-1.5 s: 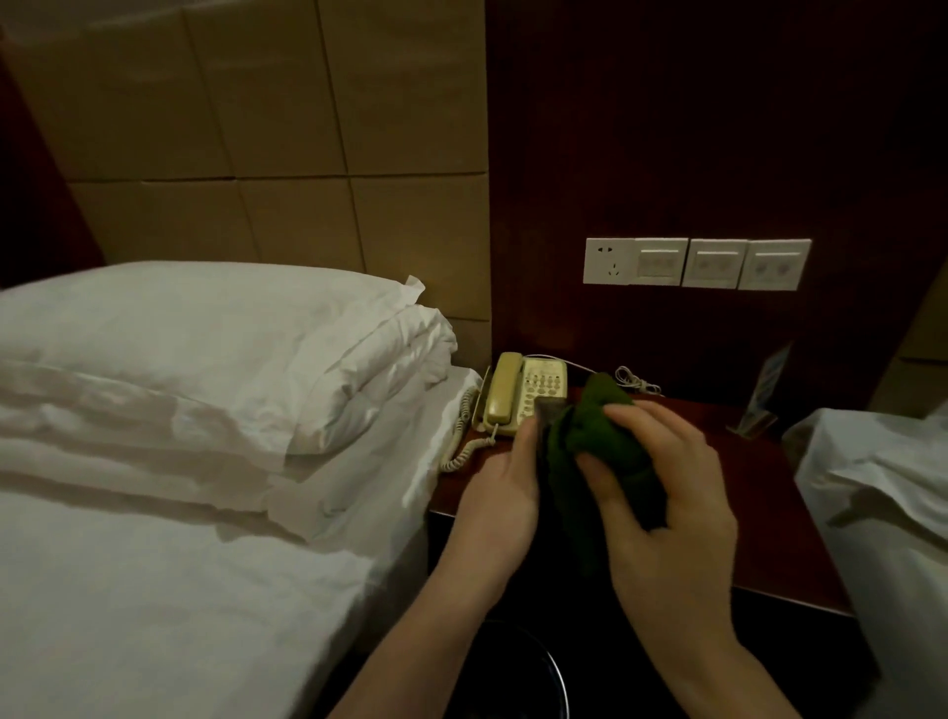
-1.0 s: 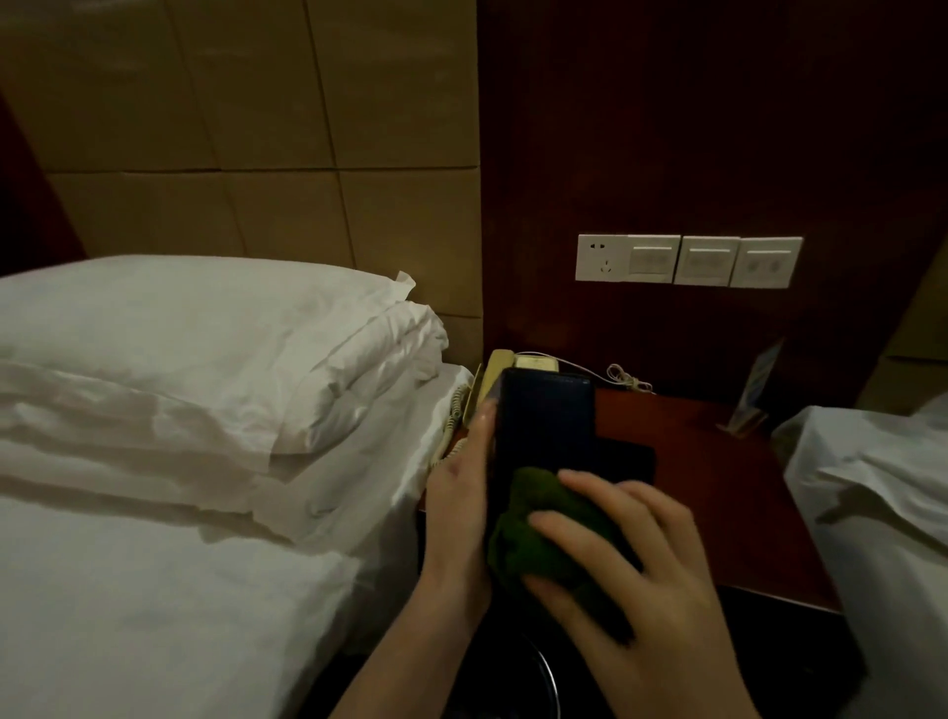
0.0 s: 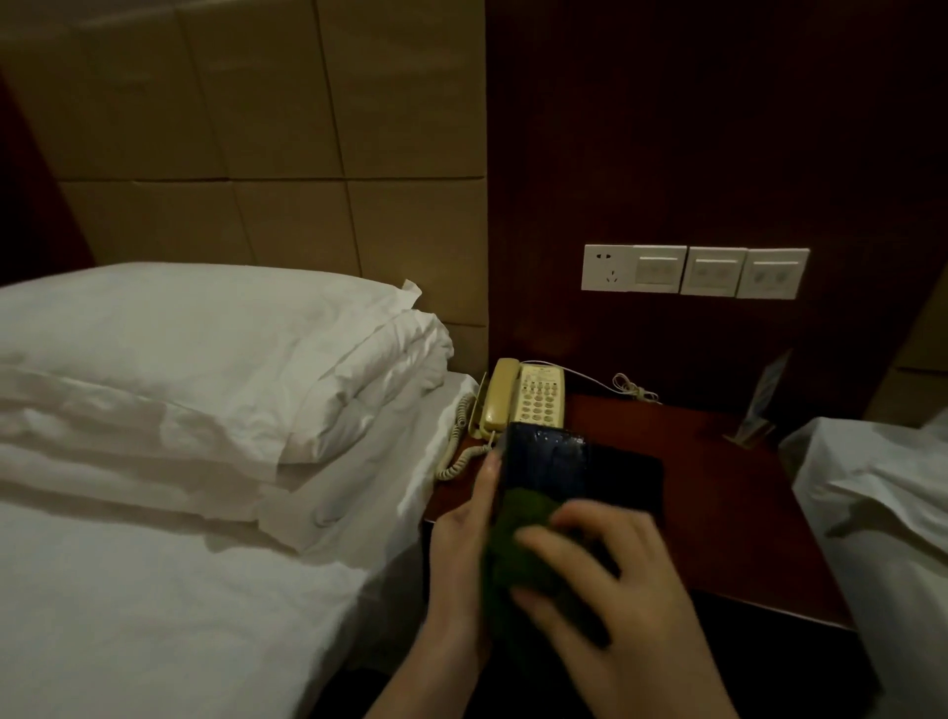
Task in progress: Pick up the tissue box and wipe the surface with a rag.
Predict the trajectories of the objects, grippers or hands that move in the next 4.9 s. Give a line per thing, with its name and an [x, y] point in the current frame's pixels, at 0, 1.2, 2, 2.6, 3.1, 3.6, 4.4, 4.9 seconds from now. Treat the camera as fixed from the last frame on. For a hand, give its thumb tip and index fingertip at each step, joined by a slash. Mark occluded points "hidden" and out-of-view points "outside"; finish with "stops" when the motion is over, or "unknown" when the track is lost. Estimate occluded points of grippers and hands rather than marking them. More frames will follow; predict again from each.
dark blue tissue box: [544, 486] [507, 524] [539, 507] [525, 503] [511, 521] [529, 583] [490, 543] [510, 524]
green rag: [533, 563] [547, 570] [606, 467] [522, 601] [508, 640] [533, 478] [531, 583] [580, 596]
left hand: [501, 461]/[539, 478] [464, 446]/[505, 461] [536, 457]/[548, 472] [487, 448]/[518, 461] [476, 451]/[510, 470] [488, 456]/[527, 472] [457, 453]/[504, 481] [515, 442]/[546, 465]
right hand: [522, 605]/[522, 532] [511, 630]/[530, 556] [603, 463]/[610, 412] [519, 637]/[513, 569] [506, 710]/[488, 628] [531, 490]/[527, 434] [511, 590]/[511, 539] [572, 566]/[566, 519]

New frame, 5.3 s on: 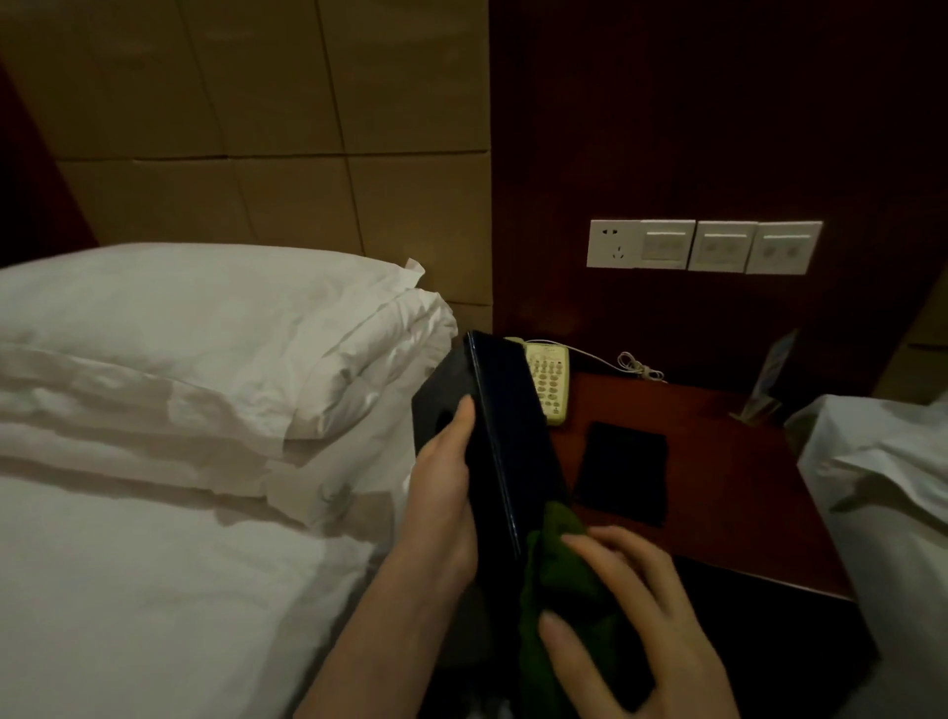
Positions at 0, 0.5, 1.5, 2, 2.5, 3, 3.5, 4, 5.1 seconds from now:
dark blue tissue box: [504, 482] [505, 454] [535, 482] [551, 496] [541, 565] [535, 521] [556, 527] [563, 548] [565, 520]
green rag: [570, 600] [596, 510] [560, 511] [544, 512] [552, 491] [557, 469] [579, 442] [600, 452] [582, 436]
left hand: [479, 395]/[517, 413] [522, 411]/[524, 460] unknown
right hand: [525, 646]/[547, 533] [555, 555]/[592, 460] unknown

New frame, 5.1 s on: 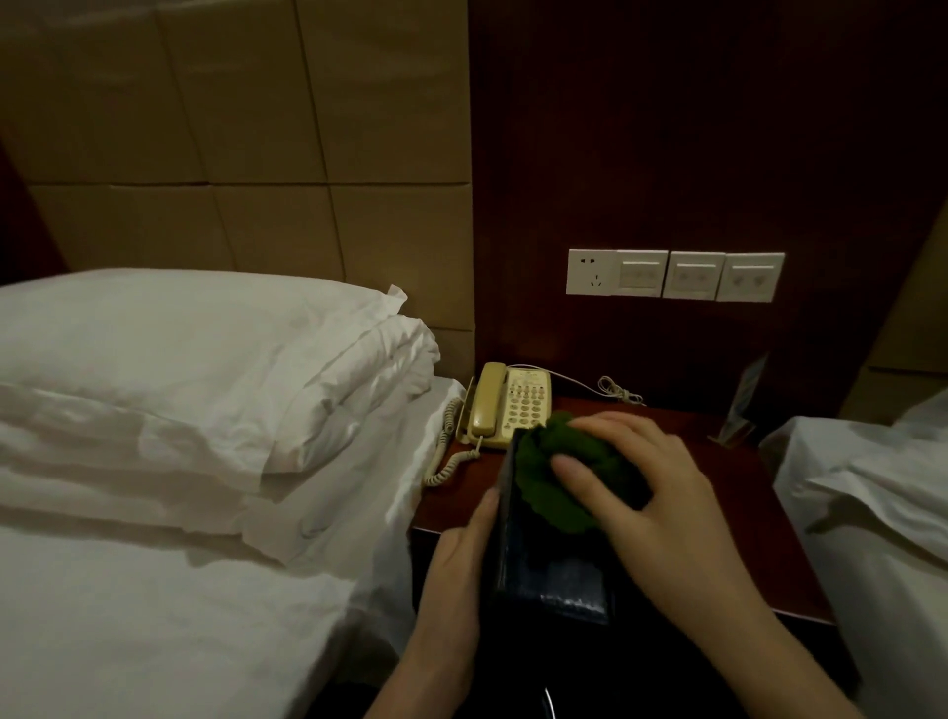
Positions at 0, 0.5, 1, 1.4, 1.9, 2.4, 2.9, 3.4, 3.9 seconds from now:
dark blue tissue box: [551, 556] [540, 571] [532, 584] [559, 591] [508, 512] [491, 548] [508, 543] [538, 543] [518, 549]
green rag: [566, 471] [528, 534] [544, 495] [564, 457] [503, 606] [503, 715] [517, 595] [598, 544] [563, 523]
right hand: [558, 469]/[556, 425] [508, 546]/[513, 481] [542, 510]/[541, 442] [578, 440]/[583, 398] [521, 617]/[490, 545] outside [525, 592]/[503, 538] [633, 545]/[608, 499] [589, 509]/[554, 483]

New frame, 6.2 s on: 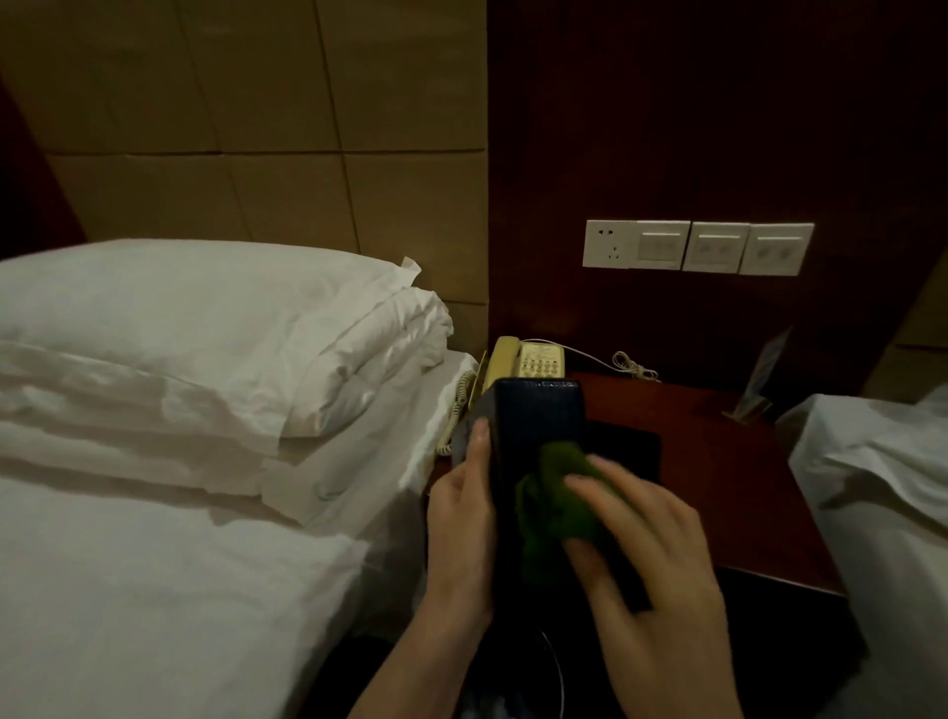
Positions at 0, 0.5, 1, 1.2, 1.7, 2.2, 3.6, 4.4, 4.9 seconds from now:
dark blue tissue box: [521, 482] [544, 470] [566, 458] [541, 478] [546, 502] [547, 456] [508, 479] [479, 433] [475, 447]
green rag: [563, 516] [608, 496] [642, 480] [606, 463] [532, 457] [489, 503] [571, 441] [493, 549] [509, 568]

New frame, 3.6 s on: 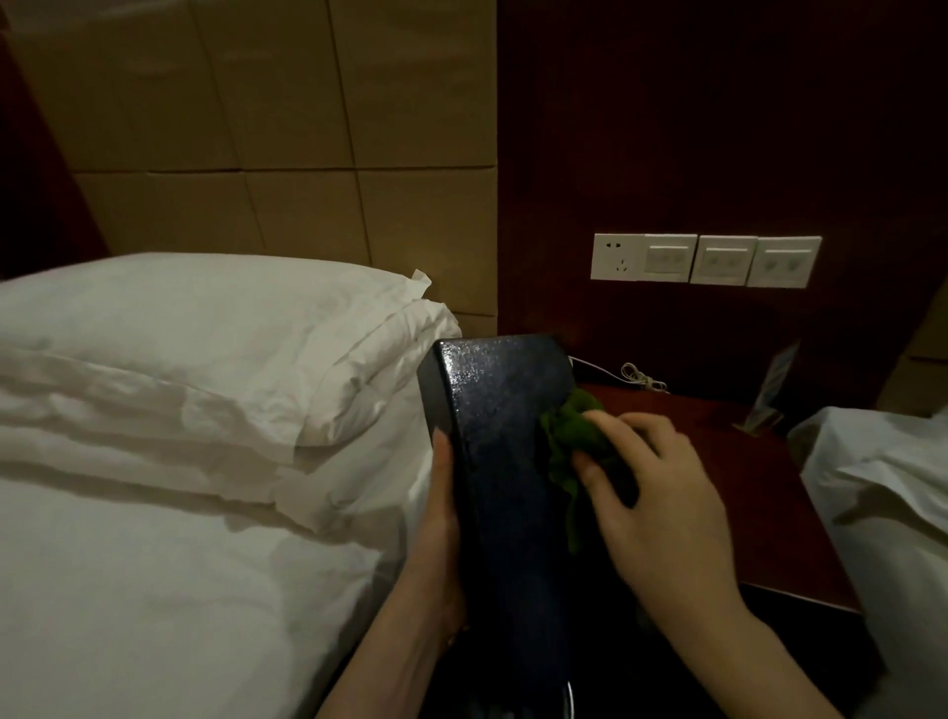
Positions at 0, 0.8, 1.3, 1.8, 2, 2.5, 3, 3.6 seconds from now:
dark blue tissue box: [518, 489] [490, 444] [485, 457] [491, 453] [513, 496] [506, 497] [543, 488] [638, 488]
green rag: [581, 452] [504, 558] [520, 576] [510, 590] [576, 438] [593, 568] [625, 531] [686, 449]
left hand: [461, 430]/[546, 452] [418, 423]/[512, 426] [406, 422]/[481, 414] [410, 434]/[506, 436] [431, 470]/[511, 465] [437, 458]/[528, 475] [480, 435]/[537, 459] [618, 447]/[648, 461]
right hand: [580, 465]/[587, 417] [517, 584]/[509, 524] [538, 605]/[529, 545] [516, 621]/[508, 558] [571, 445]/[577, 390] [584, 589]/[583, 530] [618, 557]/[621, 497] [689, 466]/[683, 418]

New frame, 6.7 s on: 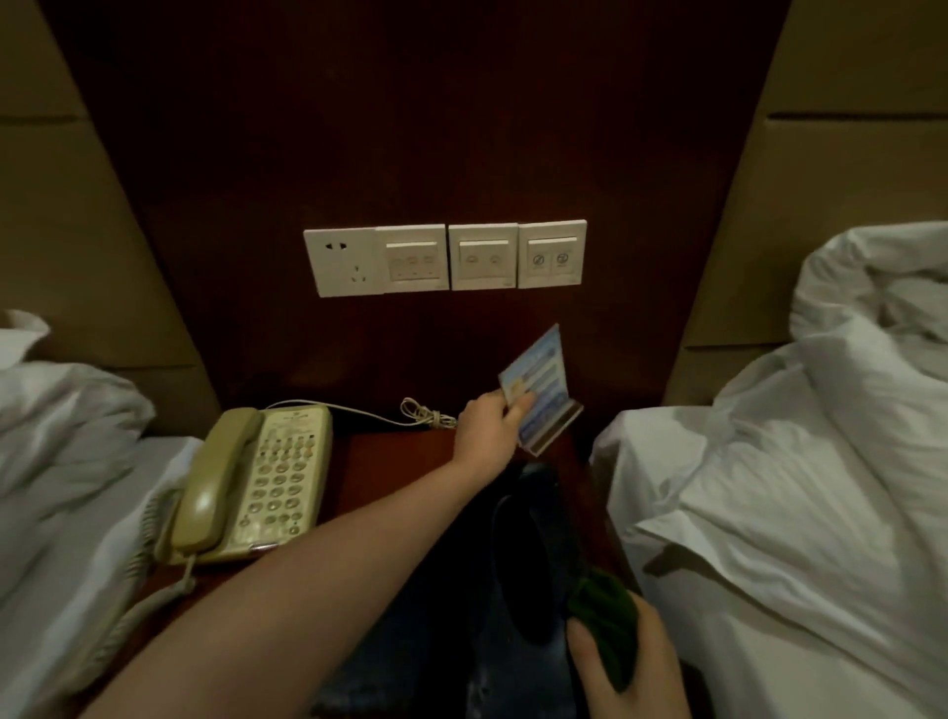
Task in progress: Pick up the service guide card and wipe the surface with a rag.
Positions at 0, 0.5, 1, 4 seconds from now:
green rag: [604, 623] [567, 588] outside hidden
blue service guide card in clear stand: [541, 390] [324, 496] outside hidden
left hand: [533, 393]/[530, 405] [320, 480]/[352, 481] [75, 717]/[214, 699] unknown
right hand: [560, 636]/[595, 608] [541, 605]/[557, 564] outside unknown

